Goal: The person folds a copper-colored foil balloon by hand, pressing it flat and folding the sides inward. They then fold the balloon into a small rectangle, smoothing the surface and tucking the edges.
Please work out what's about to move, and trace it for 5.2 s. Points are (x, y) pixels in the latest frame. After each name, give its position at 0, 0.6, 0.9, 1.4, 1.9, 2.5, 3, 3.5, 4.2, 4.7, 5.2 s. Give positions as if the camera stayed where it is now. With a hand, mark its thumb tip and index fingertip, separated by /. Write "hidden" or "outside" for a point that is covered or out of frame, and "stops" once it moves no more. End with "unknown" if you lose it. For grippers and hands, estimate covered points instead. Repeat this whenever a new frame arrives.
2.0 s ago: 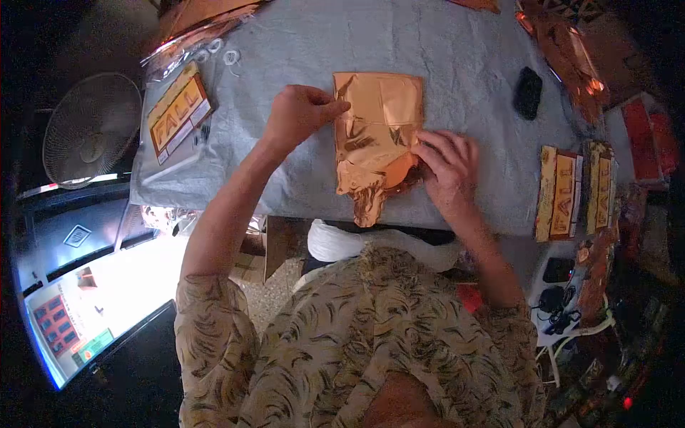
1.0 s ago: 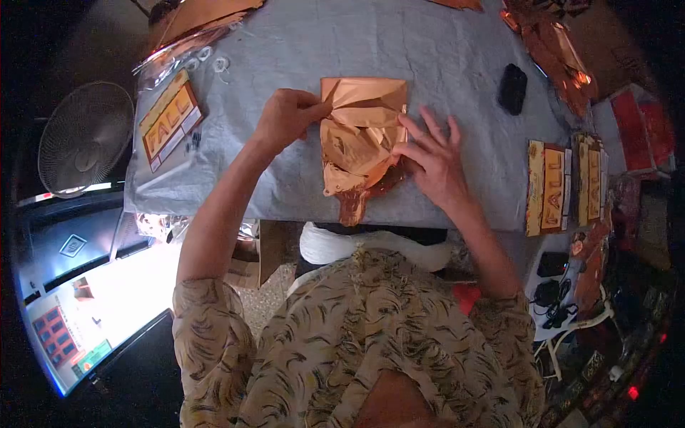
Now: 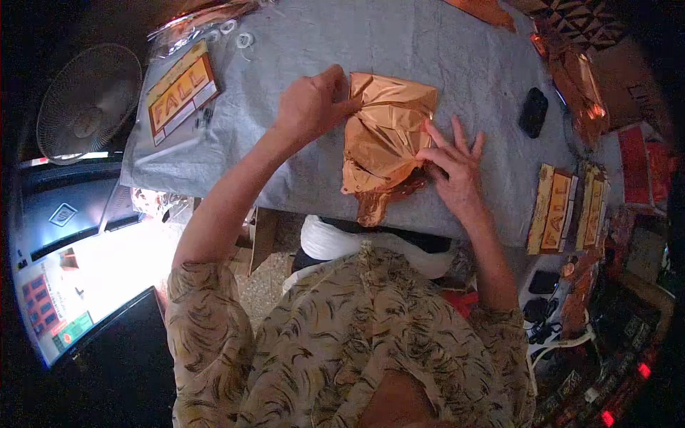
copper foil balloon: (387, 139) (386, 140) (386, 140) (388, 134) (390, 130) (392, 128) (391, 120) (391, 121) (391, 122) (388, 121) (385, 123)
left hand: (359, 104)/(337, 93) (345, 116)/(353, 112) (334, 152)/(351, 133) (343, 177)/(359, 146) (348, 171)/(359, 148) (350, 155)/(356, 143) (356, 164)/(355, 142) (362, 151)/(361, 139) (362, 147)/(357, 140) (360, 146)/(356, 140) (358, 148)/(350, 146)
right hand: (429, 164)/(422, 157) (427, 167)/(420, 158) (432, 164)/(423, 157) (431, 162)/(426, 156) (430, 160)/(425, 145) (432, 162)/(431, 154) (429, 153)/(436, 153) (428, 149)/(435, 155) (430, 150)/(437, 154) (392, 184)/(396, 134) (370, 166)/(381, 117)

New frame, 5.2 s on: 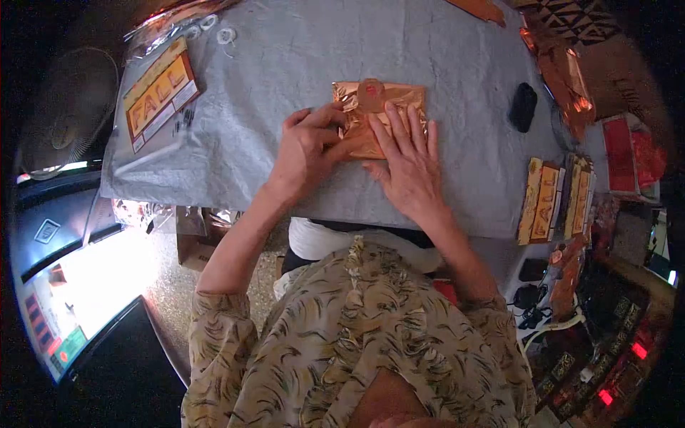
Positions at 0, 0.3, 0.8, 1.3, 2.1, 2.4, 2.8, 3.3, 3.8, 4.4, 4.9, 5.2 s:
copper foil balloon: (378, 121) (377, 120) (374, 117) (374, 115) (379, 118) (381, 118) (374, 132) (409, 155) (406, 166) (404, 123) (385, 131) (384, 148)
left hand: (351, 148)/(341, 146) (361, 153)/(364, 108) (360, 150)/(368, 105) (362, 148)/(366, 96) (357, 155)/(366, 100) (342, 165)/(369, 141) (361, 160)/(381, 134) (383, 150)/(387, 132) (389, 163)/(391, 155) (366, 116)/(370, 110) (331, 124)/(319, 98) (358, 199)/(339, 122)
right hand: (363, 165)/(374, 114) (365, 162)/(374, 117) (387, 131)/(395, 88) (386, 128)/(398, 86) (374, 172)/(376, 143) (376, 171)/(379, 139) (379, 161)/(384, 152) (442, 159)/(425, 151) (453, 134)/(443, 133) (445, 146)/(441, 139) (410, 170)/(448, 115) (406, 186)/(422, 122)

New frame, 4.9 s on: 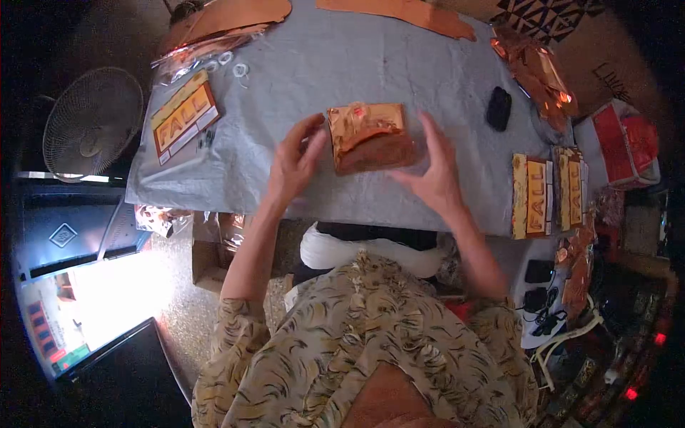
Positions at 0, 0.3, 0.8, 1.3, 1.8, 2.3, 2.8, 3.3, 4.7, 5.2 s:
copper foil balloon: (369, 138) (369, 152) (365, 160) (367, 157) (368, 158) stops
left hand: (325, 136)/(317, 117) (349, 193)/(331, 133) (332, 142)/(324, 130) (338, 142)/(328, 139) (343, 140)/(337, 125) (339, 121)/(336, 119) (338, 124)/(334, 120) (327, 128)/(324, 127) (331, 111)/(328, 101) (325, 121)/(318, 121)
right hand: (394, 170)/(417, 117) (394, 186)/(399, 128) (371, 136)/(361, 100) (351, 147)/(358, 108) (350, 148)/(350, 112) (352, 145)/(350, 113) (351, 148)/(346, 119) (352, 149)/(350, 118) (351, 148)/(352, 113) (355, 144)/(359, 108)

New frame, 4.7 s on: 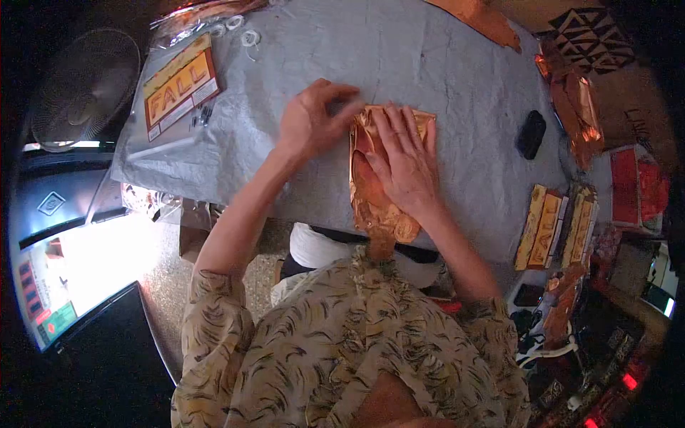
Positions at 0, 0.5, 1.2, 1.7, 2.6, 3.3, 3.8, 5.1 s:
copper foil balloon: (391, 171) (390, 173) (390, 175) (390, 175) (413, 125) (390, 120) stops
left hand: (353, 105)/(352, 92) (344, 116)/(335, 112) (361, 138)/(347, 137) (353, 138)/(350, 137) (367, 88)/(361, 87) (361, 126)/(356, 85) (369, 135)/(373, 90) (380, 117)/(394, 79)
right hand: (370, 153)/(378, 112) (375, 150)/(388, 108) (382, 145)/(388, 110) (387, 144)/(394, 111) (439, 130)/(447, 101) (402, 117)/(436, 85) (425, 120)/(434, 100) (432, 112)/(444, 87)

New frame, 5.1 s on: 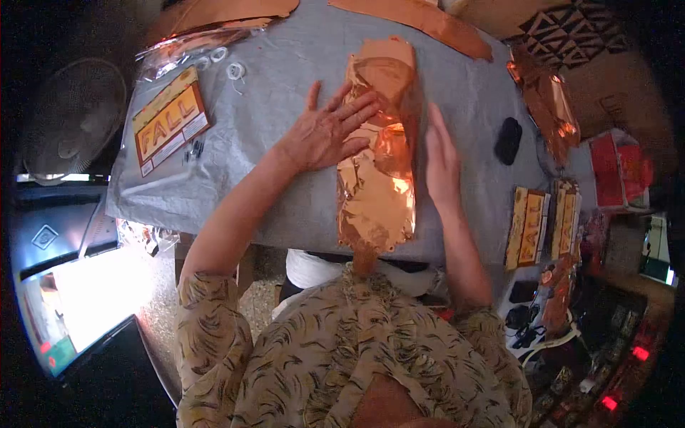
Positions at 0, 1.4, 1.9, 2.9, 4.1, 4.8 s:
copper foil balloon: (379, 144) (379, 147) (380, 141) (379, 148) (382, 146) (385, 108)
left hand: (365, 143)/(375, 105) (362, 154)/(356, 91) (393, 116)/(417, 95) (400, 108)/(417, 89) (349, 159)/(382, 139) (359, 133)/(358, 127)
right hand: (413, 134)/(423, 108) (368, 166)/(370, 125) (367, 164)/(371, 126) (378, 249)/(360, 227) (412, 155)/(393, 140) (420, 141)/(417, 126)

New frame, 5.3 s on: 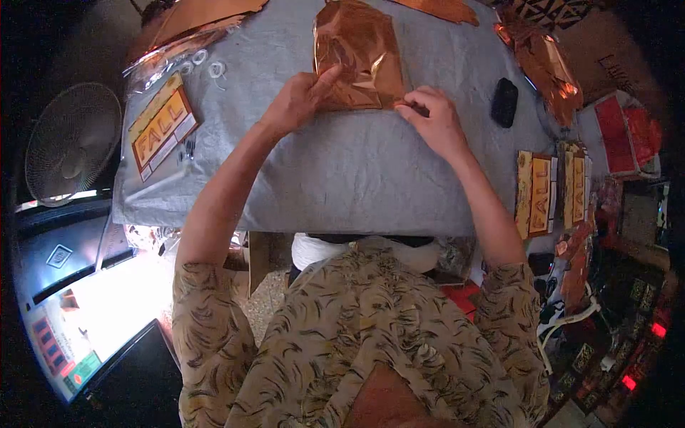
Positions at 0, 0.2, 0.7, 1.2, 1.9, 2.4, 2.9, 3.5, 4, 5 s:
copper foil balloon: (359, 62) (357, 66) (352, 68) (350, 69) (346, 70) (351, 69) (355, 69) (352, 68) (355, 64) (360, 135)
left hand: (337, 71)/(324, 98) (335, 71)/(326, 90) (323, 108)/(313, 106) (321, 111)/(311, 112) (308, 110)/(305, 98) (357, 101)/(343, 57) (356, 102)/(341, 57) (362, 117)/(339, 56) (360, 118)/(337, 51) (298, 105)/(309, 75)
right hand: (400, 107)/(408, 103) (398, 108)/(405, 106) (395, 108)/(403, 111) (385, 97)/(394, 80) (354, 81)/(365, 50) (357, 79)/(367, 49) (381, 31)/(394, 14) (374, 55)/(387, 38) (357, 35)/(371, 34) (370, 143)/(376, 99)

